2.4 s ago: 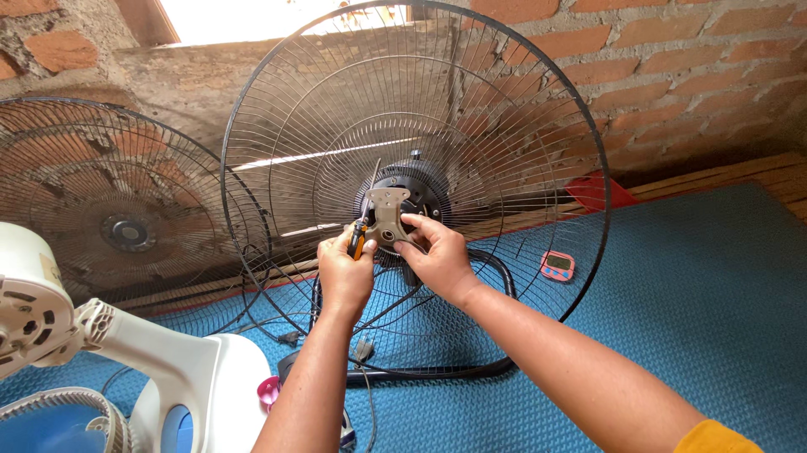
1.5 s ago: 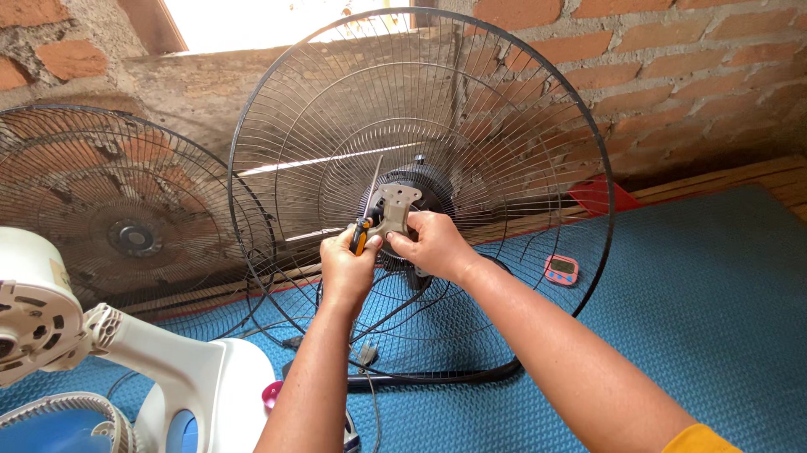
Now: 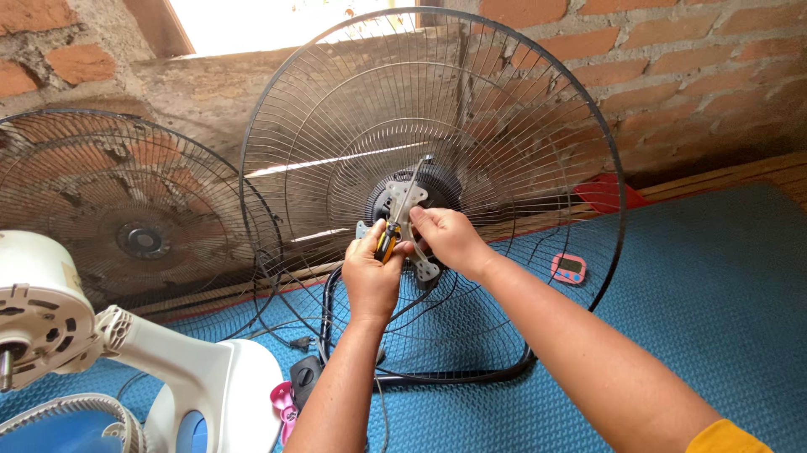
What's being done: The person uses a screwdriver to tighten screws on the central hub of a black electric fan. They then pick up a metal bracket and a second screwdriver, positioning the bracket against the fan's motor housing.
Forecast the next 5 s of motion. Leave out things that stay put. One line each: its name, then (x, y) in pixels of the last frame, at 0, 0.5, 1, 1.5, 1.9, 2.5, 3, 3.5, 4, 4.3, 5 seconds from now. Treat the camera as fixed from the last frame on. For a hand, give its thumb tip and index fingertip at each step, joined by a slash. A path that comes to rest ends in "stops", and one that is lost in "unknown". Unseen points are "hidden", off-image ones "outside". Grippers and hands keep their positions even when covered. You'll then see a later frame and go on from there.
yellow and black screwdriver: (396, 224) (396, 217) (407, 215) (408, 215) (402, 218) (392, 220) (386, 215) (391, 213) (386, 214) stops
left hand: (409, 242)/(383, 220) (406, 239)/(388, 220) (408, 239)/(398, 228) (405, 239)/(394, 228) (404, 239)/(393, 229) (404, 239)/(392, 219) (401, 237)/(394, 232) (400, 238)/(392, 236) (395, 239)/(396, 232) (394, 239)/(393, 233) (390, 235)/(387, 227)
right hand: (414, 213)/(406, 231) (428, 240)/(417, 232) (422, 235)/(405, 232) (425, 236)/(408, 236) (415, 236)/(403, 239) (421, 232)/(412, 227) (413, 238)/(407, 232) (414, 238)/(407, 228) (402, 239)/(409, 231) (402, 237)/(407, 230) (398, 233)/(401, 226)

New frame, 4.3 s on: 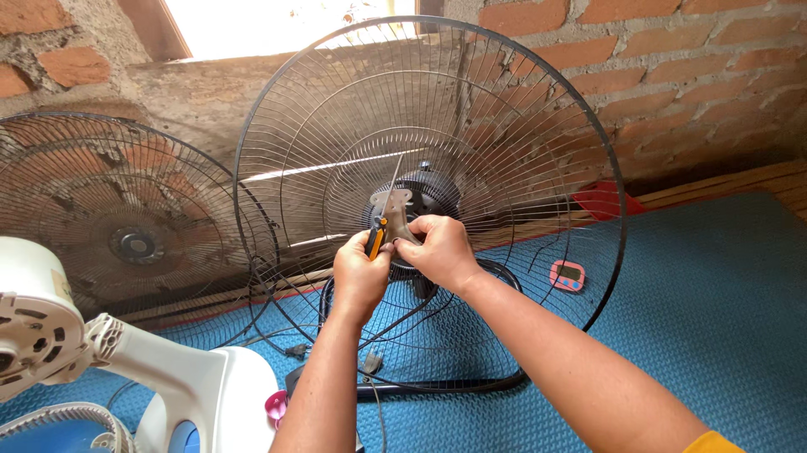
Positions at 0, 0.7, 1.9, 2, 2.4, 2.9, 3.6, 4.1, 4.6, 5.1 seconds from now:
yellow and black screwdriver: (381, 220) (379, 219) (380, 234) (382, 237) (421, 218) (476, 194) (463, 189) (460, 186) stops
three-armed metal bracket: (395, 232) (395, 230) (398, 234) (399, 237) (413, 252) (398, 239) stops
left hand: (391, 245)/(390, 240) (387, 241)/(384, 233) (389, 257)/(378, 249) (390, 256)/(369, 250) (416, 235)/(404, 219) (415, 250)/(379, 228) (409, 230)/(382, 230) (404, 239)/(379, 231) stops
right hand: (399, 244)/(405, 236) (395, 240)/(399, 233) (403, 243)/(414, 219) (417, 232)/(434, 206) (437, 226)/(435, 210) (462, 202)/(465, 188) (450, 199)/(452, 188) (451, 193)/(453, 179) stops

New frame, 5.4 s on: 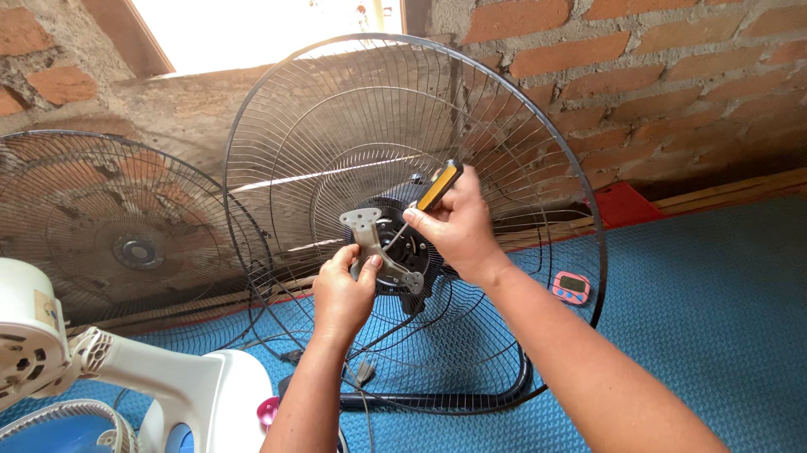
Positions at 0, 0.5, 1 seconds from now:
right hand: (407, 214)/(430, 179) (433, 177)/(438, 177) (449, 192)/(443, 178)

